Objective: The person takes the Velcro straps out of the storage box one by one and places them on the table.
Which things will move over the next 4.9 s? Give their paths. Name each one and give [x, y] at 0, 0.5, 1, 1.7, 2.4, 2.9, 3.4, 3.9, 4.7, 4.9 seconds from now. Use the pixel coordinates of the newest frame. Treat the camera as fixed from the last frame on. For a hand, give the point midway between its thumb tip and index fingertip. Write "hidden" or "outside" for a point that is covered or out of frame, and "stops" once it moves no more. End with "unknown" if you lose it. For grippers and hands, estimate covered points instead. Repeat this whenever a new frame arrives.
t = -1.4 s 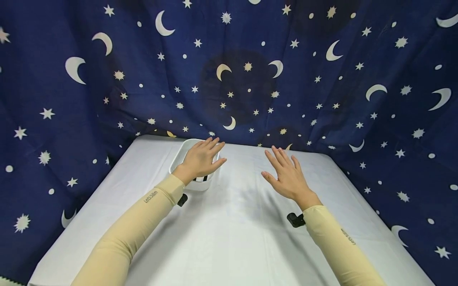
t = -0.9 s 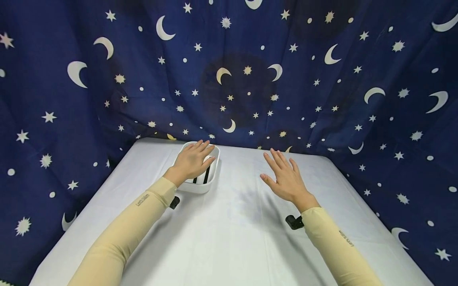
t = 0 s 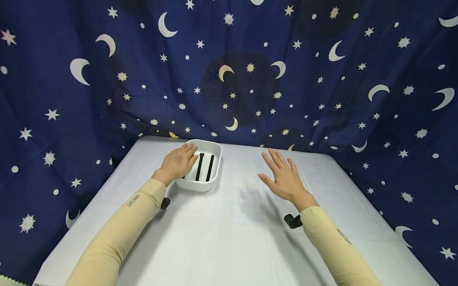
left hand: [204, 152] [195, 154] [192, 155] [188, 158] [186, 160] [187, 164] stops

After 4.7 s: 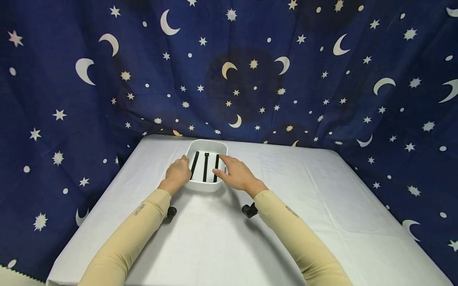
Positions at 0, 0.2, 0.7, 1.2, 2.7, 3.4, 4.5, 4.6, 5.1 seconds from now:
right hand: [224, 162] [221, 162] [216, 166] [213, 169] [212, 176] [212, 178] [212, 178] stops

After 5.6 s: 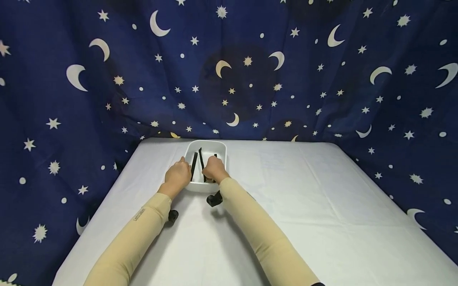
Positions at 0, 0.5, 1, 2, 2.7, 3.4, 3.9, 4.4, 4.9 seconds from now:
black Velcro strap: [203, 164] [207, 157] [215, 151] [238, 157] [239, 168] [238, 169] [238, 169] [232, 170] [232, 170]
right hand: [214, 173] [216, 167] [224, 161] [245, 167] [246, 177] [248, 177] [247, 180] [246, 176] [240, 168]

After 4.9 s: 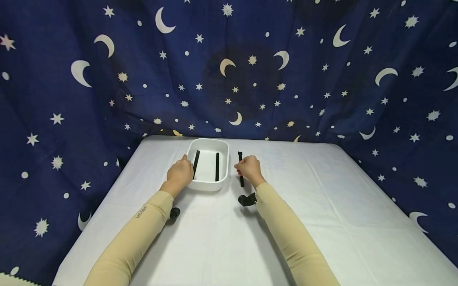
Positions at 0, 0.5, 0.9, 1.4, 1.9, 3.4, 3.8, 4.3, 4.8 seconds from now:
right hand: [243, 167] [235, 159] [227, 160] [210, 169] [203, 175] [202, 171] [206, 173] [208, 172] [208, 169]

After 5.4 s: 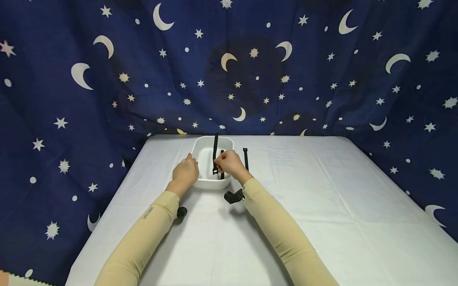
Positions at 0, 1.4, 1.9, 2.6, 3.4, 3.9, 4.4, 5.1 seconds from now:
black Velcro strap: [215, 153] [251, 157] [259, 163] [261, 165] [262, 167] [252, 163] stops
right hand: [222, 163] [258, 165] [268, 171] [269, 174] [270, 175] [270, 174] [268, 167] [251, 164]

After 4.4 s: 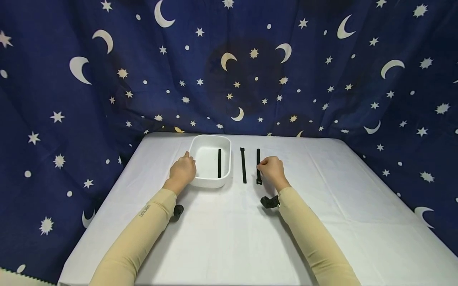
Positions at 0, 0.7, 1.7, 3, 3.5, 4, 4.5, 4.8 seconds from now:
black Velcro strap: [220, 163] [220, 163] [220, 163] [220, 163] [219, 153] [216, 153] [217, 153] [213, 153]
right hand: [266, 167] [249, 164] [227, 161] [222, 167] [220, 169] stops

